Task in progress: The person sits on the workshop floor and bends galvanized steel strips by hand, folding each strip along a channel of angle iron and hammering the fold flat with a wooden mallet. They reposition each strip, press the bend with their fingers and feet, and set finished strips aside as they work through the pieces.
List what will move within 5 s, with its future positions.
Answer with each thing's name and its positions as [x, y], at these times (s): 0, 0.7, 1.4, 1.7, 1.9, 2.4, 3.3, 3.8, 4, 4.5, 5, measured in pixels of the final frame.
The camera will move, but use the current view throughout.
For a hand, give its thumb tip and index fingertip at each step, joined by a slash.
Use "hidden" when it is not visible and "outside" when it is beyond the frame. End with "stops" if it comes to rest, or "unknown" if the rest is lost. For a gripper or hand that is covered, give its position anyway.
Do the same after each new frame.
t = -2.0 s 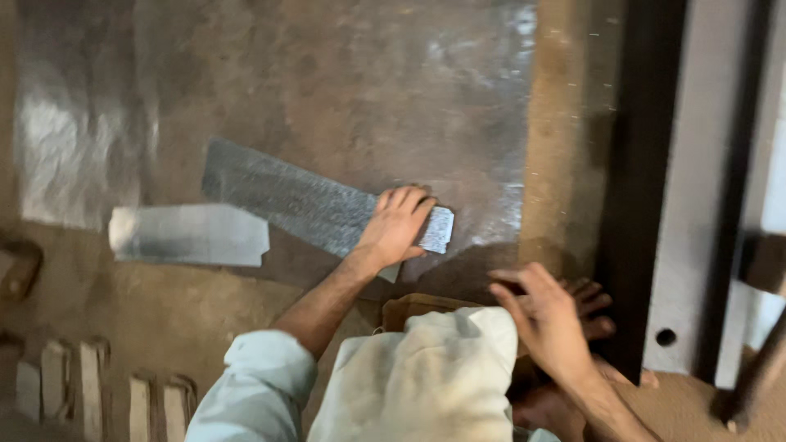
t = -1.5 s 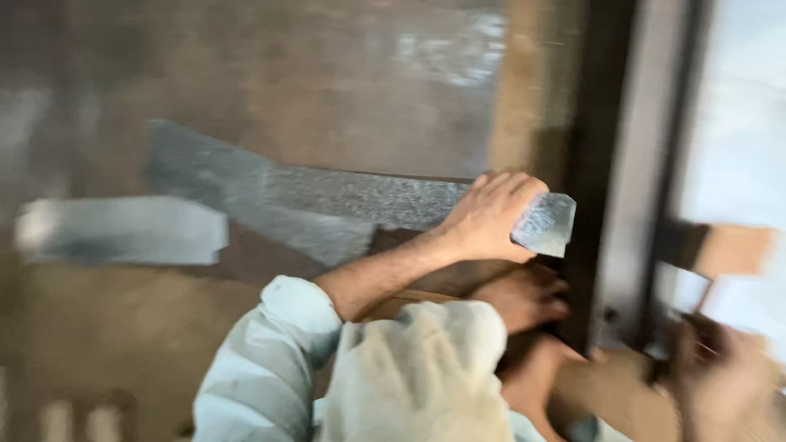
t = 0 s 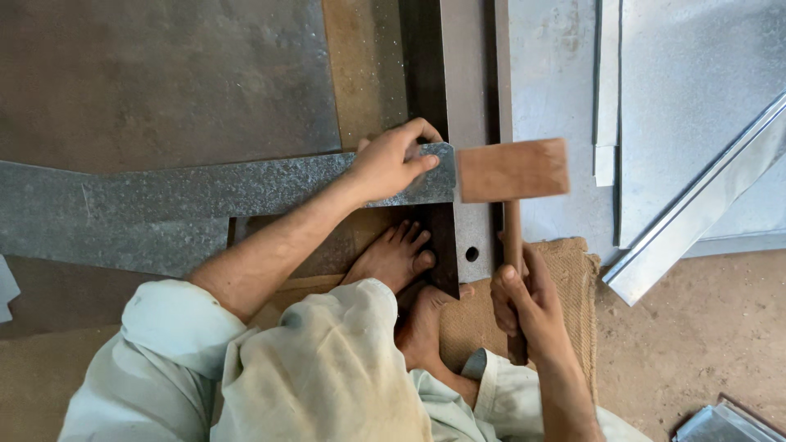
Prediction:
long galvanized steel strip: [270, 187] [270, 187] [274, 191] [279, 194] [260, 189] [268, 190] [228, 69] [286, 215] [281, 221] stops
wooden mallet: [512, 203] [499, 224] [653, 233] [659, 220] [598, 189] [591, 178] [554, 245] [534, 280] [534, 280] [538, 274] [725, 418]
left hand: [436, 163]/[434, 145] [436, 164]/[442, 149] [434, 166]/[435, 147] [434, 167]/[428, 146] [433, 169]/[420, 148] [432, 170]/[414, 147] outside [254, 234]/[210, 222] [417, 243]/[402, 162] [450, 246]/[445, 173] [448, 246]/[444, 176]
right hand: [507, 271]/[508, 243] [490, 293]/[507, 257] [551, 277]/[525, 290] [554, 267]/[524, 295] [551, 255]/[519, 283] [542, 237]/[516, 266] [524, 210]/[518, 195] [444, 219]/[464, 215] [456, 229]/[471, 217] [508, 339]/[512, 344] [584, 371]/[581, 358]

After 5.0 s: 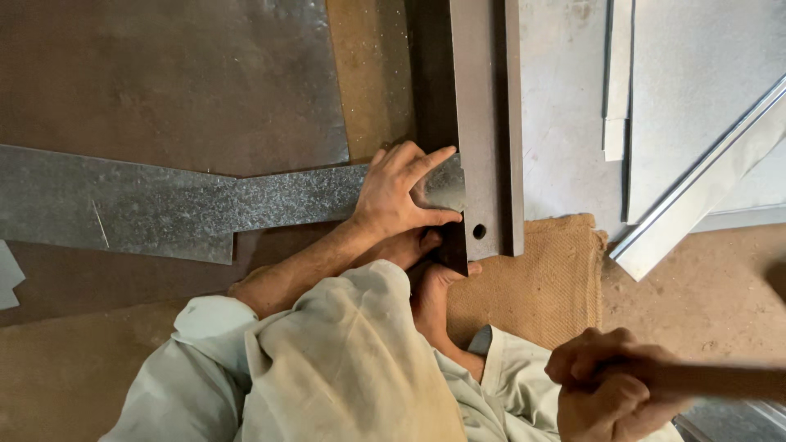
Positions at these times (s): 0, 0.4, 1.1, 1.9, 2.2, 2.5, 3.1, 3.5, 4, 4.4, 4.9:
long galvanized steel strip: [285, 200] [287, 199] [287, 199] [281, 196] [453, 92] outside [416, 10] [408, 157] [425, 45] outside [417, 7]
wooden mallet: [737, 382] [700, 309] [522, 207] [499, 252] [513, 256] [513, 256] [513, 256] [513, 256] [513, 256] [510, 259] [519, 217]
left hand: [454, 222]/[450, 151] [452, 218]/[448, 146] [451, 218]/[449, 147] [322, 213]/[347, 133] [396, 231]/[424, 56] outside outside [408, 140]/[373, 101] [443, 138]/[387, 86] [442, 103]/[386, 53] [442, 103]/[387, 49]
right hand: [594, 340]/[590, 329] [548, 312]/[541, 307] [533, 273]/[505, 292] [509, 321]/[524, 326] [491, 325]/[513, 287] [505, 235]/[535, 188] unknown

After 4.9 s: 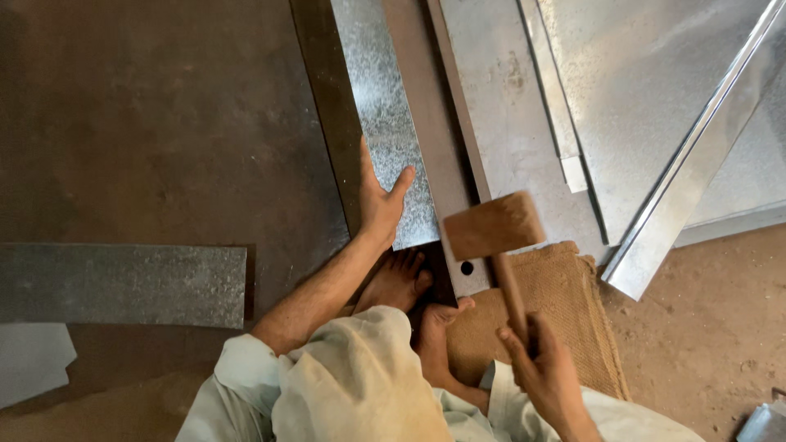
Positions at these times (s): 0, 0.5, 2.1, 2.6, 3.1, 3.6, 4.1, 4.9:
long galvanized steel strip: [381, 104] [380, 105] [389, 144] [383, 132] [379, 99] [400, 155] [405, 159] [406, 157]
wooden mallet: [500, 255] [492, 233] [539, 321] [505, 216] [481, 147] [495, 170] [475, 129] outside
left hand: [412, 169]/[364, 137] [411, 171]/[361, 138] [425, 204]/[366, 168] [413, 126]/[344, 111] [399, 17]/outside [383, 33]/[333, 33] [366, 21]/[359, 29] [370, 21]/[363, 28]
right hand: [502, 331]/[511, 330] [496, 297]/[505, 305] [537, 369]/[501, 398] unknown

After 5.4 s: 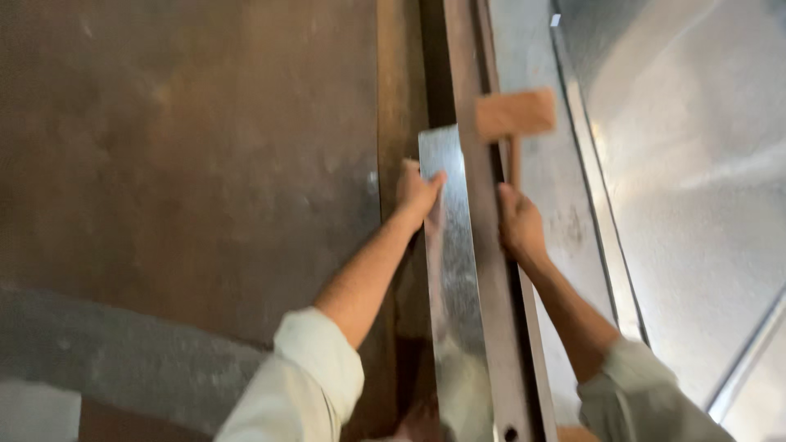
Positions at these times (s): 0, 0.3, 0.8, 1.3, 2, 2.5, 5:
long galvanized steel strip: [457, 282] [455, 292] [449, 271] [450, 258] [446, 283] [441, 284] hidden
wooden mallet: [515, 139] [589, 147] [590, 251] [572, 209] [522, 185] [505, 158] [525, 192]
left hand: [449, 169]/[425, 153] [454, 216]/[445, 155] [456, 214]/[448, 148] [456, 212]/[448, 143] [449, 219]/[447, 155] [445, 215]/[442, 154] unknown
right hand: [520, 181]/[514, 208] [530, 220]/[541, 235] [542, 273]/[543, 276] [525, 274]/[523, 293] [530, 254]/[523, 268] [533, 213]/[520, 238] [518, 219]/[516, 238]

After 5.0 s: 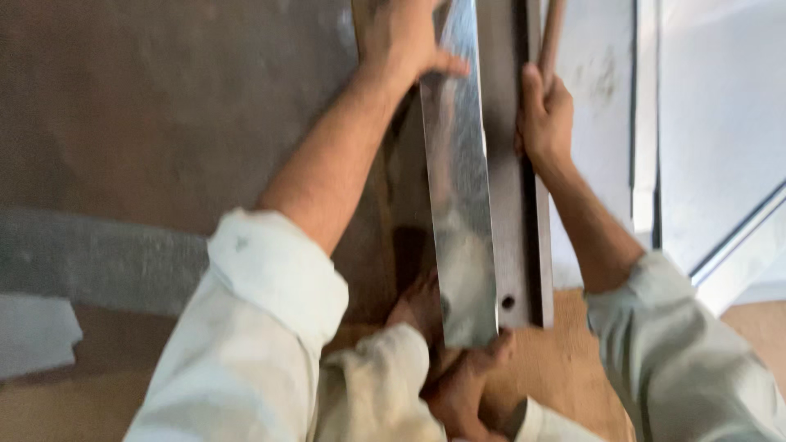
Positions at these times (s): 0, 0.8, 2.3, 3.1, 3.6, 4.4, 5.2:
long galvanized steel strip: hidden [452, 149] [447, 149] [447, 143] [456, 161] [459, 166] [450, 96]
wooden mallet: [553, 25] outside [582, 240] [607, 159] [560, 210] [628, 140] outside
right hand: [539, 67]/[531, 94] [600, 79]/[598, 90] [560, 331]/[557, 340] [593, 258]/[566, 269] [581, 273]/[564, 306] [584, 208]/[554, 233] [679, 308]/[658, 306]

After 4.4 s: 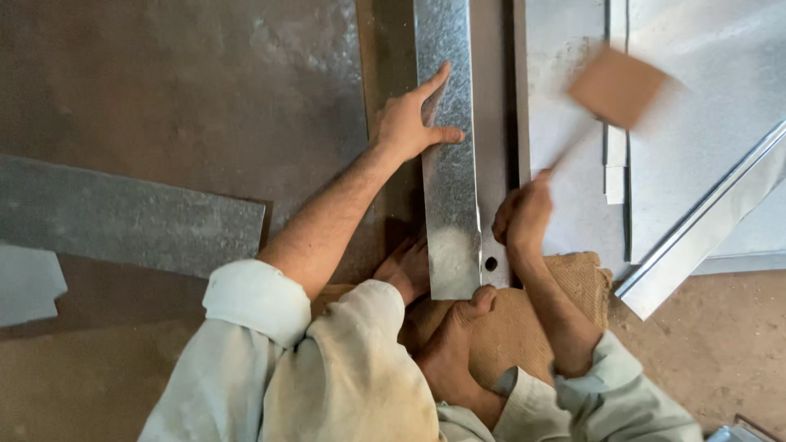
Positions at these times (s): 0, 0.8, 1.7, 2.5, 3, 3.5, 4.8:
long galvanized steel strip: [450, 138] [443, 67] [442, 60] [445, 56] [444, 60] [448, 45] [430, 139]
wooden mallet: [602, 113] [762, 131] [541, 152] [560, 197] [525, 163] [581, 165] [643, 177]
left hand: [464, 144]/[446, 62] [461, 190]/[448, 101] [454, 181]/[441, 93] [459, 180]/[441, 92] [459, 180]/[439, 95] [439, 161]/[436, 127] [411, 111]/[416, 80]
right hand: [563, 177]/[536, 202] [644, 247]/[627, 252] [522, 207]/[509, 232] [539, 252]/[520, 274] [540, 220]/[520, 244] [546, 228]/[570, 233] [531, 233]/[541, 205]

